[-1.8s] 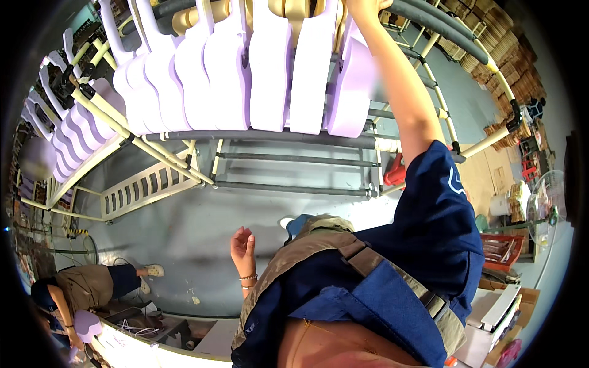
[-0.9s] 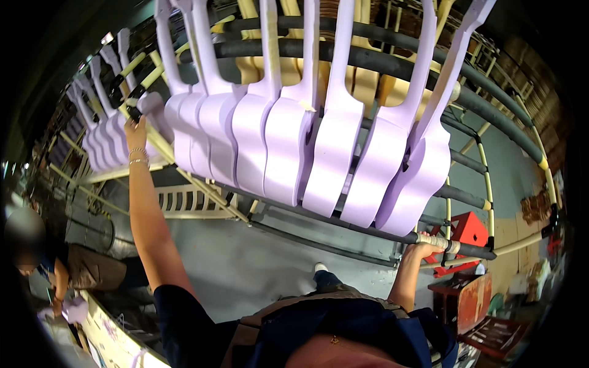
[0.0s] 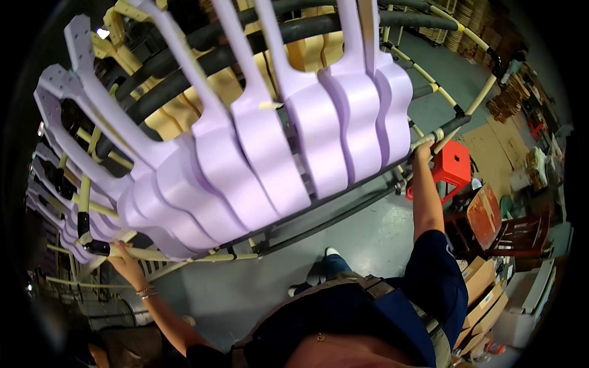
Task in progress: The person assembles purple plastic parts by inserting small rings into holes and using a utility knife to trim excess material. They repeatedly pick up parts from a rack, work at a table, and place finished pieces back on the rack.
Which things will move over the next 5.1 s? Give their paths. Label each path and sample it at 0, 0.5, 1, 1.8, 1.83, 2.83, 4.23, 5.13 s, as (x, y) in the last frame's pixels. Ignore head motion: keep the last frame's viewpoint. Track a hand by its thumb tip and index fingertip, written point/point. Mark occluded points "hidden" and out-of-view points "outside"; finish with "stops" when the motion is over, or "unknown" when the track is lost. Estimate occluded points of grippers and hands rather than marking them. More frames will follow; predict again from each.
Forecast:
wheeled pipe rack of ukuleles: (271, 156) (291, 179) (277, 212) (388, 221) (400, 235) (380, 204) hidden hidden
purple ukulele with taped fretboard: hidden hidden hidden hidden hidden (277, 213) (266, 200) (241, 274)
left hand: (120, 238)/(123, 242) (242, 307)/(221, 286) (149, 155)/(135, 157) (374, 258)/(357, 233) (394, 264)/(381, 237) (340, 206)/(329, 197) (329, 328)/(330, 326) (275, 316)/(258, 323)
right hand: (435, 141)/(425, 145) (335, 266)/(337, 244) (428, 241)/(434, 233) (442, 218)/(437, 196) (441, 232)/(433, 205) (511, 189)/(505, 199) (273, 198)/(279, 195) (234, 266)/(229, 263)

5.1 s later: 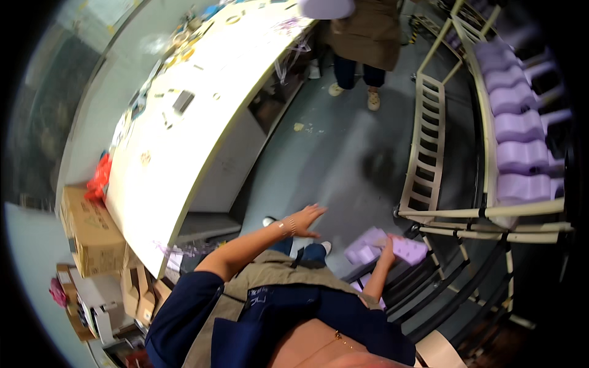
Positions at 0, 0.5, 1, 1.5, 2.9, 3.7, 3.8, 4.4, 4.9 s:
purple ukulele with taped fretboard: (377, 245) (142, 156) (129, 176) (125, 164) (127, 172) (118, 162) (120, 163) (130, 165) (169, 180)
left hand: (318, 237)/(324, 210) (173, 150)/(180, 143) (107, 210)/(114, 198) (105, 220)/(109, 209) (98, 214)/(101, 203) (103, 202)/(105, 193) (103, 202)/(106, 193) (104, 202)/(108, 193) (137, 207)/(141, 199)
right hand: (387, 239)/(393, 237) (239, 115)/(256, 87) (220, 123)/(211, 139) (206, 109)/(198, 131) (200, 111)/(195, 134) (127, 168)/(125, 167) (127, 168)/(126, 167) (131, 170)/(127, 166) (223, 101)/(223, 96)

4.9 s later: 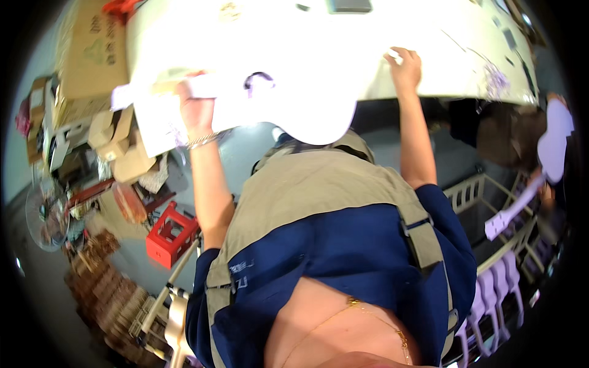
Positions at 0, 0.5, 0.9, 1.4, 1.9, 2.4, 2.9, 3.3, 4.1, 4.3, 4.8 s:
purple ukulele with taped fretboard: (248, 87) (239, 89) (235, 89) (235, 89) (245, 89) (246, 89) (241, 106) (248, 115) (195, 136) (202, 136) (213, 123)
small tape roll: (393, 55) (288, 61) (273, 78) (348, 37) (399, 45) (393, 42) stops
left hand: (176, 87)/(187, 76) (223, 86)/(213, 78) (265, 95)/(255, 89) (257, 97)/(251, 99) (240, 68)/(228, 69) (194, 77)/(198, 75) (128, 130)/(132, 103) (127, 167)/(120, 124) (127, 203)/(109, 177) (132, 213)/(102, 189) (140, 213)/(93, 177)
right hand: (387, 54)/(393, 51) (301, 73)/(296, 69) (285, 89)/(282, 78) (350, 40)/(348, 38) (396, 49)/(411, 39) (360, 87)/(355, 78) (374, 75)/(342, 69) (362, 80)/(336, 72) (314, 104)/(319, 64) (310, 103)/(309, 73) (300, 110)/(298, 95)

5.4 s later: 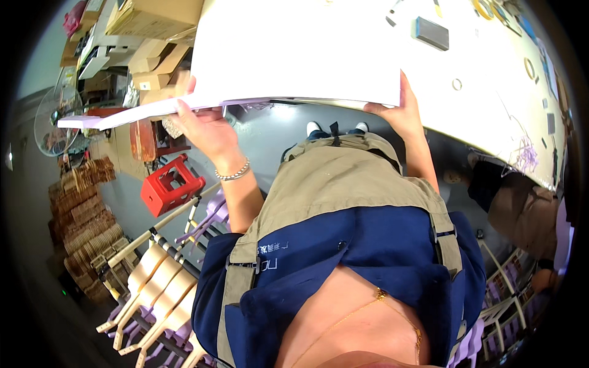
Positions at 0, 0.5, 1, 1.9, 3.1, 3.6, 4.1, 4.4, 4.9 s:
purple ukulele with taped fretboard: (262, 78) (290, 81) (280, 78) (274, 111) (354, 41) (301, 34) (278, 67) (277, 72) (287, 82)
left hand: (175, 105)/(170, 94) (219, 107)/(171, 69) (190, 102)/(149, 82) (221, 122)/(230, 111) (338, 13)/outside (248, 1)/outside (200, 72)/(212, 62) (200, 70)/(212, 60) (217, 70)/(228, 49)
right hand: (364, 106)/(385, 64) (360, 107)/(362, 95) (359, 110)/(367, 85) (352, 99)/(349, 49) (366, 91)/(400, 42) (390, 77)/(407, 63) (409, 88)/(382, 70) (414, 90)/(385, 76) (397, 111)/(399, 90)

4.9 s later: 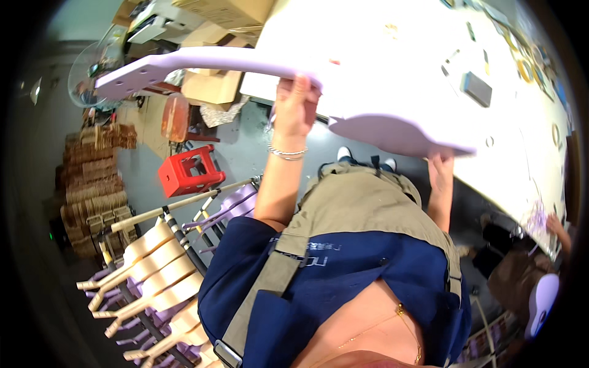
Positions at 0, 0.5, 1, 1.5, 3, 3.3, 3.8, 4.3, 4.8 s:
purple ukulele with taped fretboard: (350, 106) (382, 105) (386, 102) (389, 101) (394, 77) (400, 78) (410, 85) (375, 78) (370, 84)
small tape roll: (490, 142) (490, 142) (490, 142) (490, 142) (491, 146) (489, 128) (422, 51) (376, 43) (383, 59)
left hand: (299, 75)/(311, 59) (343, 83)/(337, 53) (307, 69)/(321, 43) (307, 70)/(318, 39) outside outside (395, 51)/(396, 20) (363, 46)/(353, 40) (356, 58)/(346, 51)

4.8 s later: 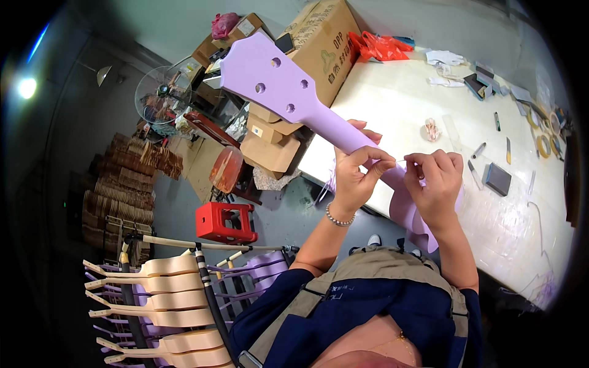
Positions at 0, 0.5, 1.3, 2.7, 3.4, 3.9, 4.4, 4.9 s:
purple ukulele with taped fretboard: (403, 184) (408, 188) (397, 199) (402, 205) (398, 183) (403, 181) (412, 186) (390, 193)
small tape roll: (411, 169) (441, 168) (389, 151) (269, 54) (484, 208) (504, 238) stops
short strip of tape: (399, 163) (391, 161) (376, 159) (248, 115) (262, 84) (272, 74) (260, 57) hidden
left hand: (396, 163)/(390, 158) (370, 158)/(370, 157) (361, 173)/(367, 162) (368, 183)/(372, 175) (357, 141)/(321, 119) (323, 139)/(336, 112) (320, 140)/(337, 102) (317, 158)/(333, 144)
right hand: (416, 163)/(415, 159) (422, 156)/(425, 141) (387, 162)/(394, 159) (245, 126)/(266, 101) (500, 199)/(505, 191) (479, 225)/(474, 219) (470, 225)/(453, 212) (446, 212)/(422, 221)

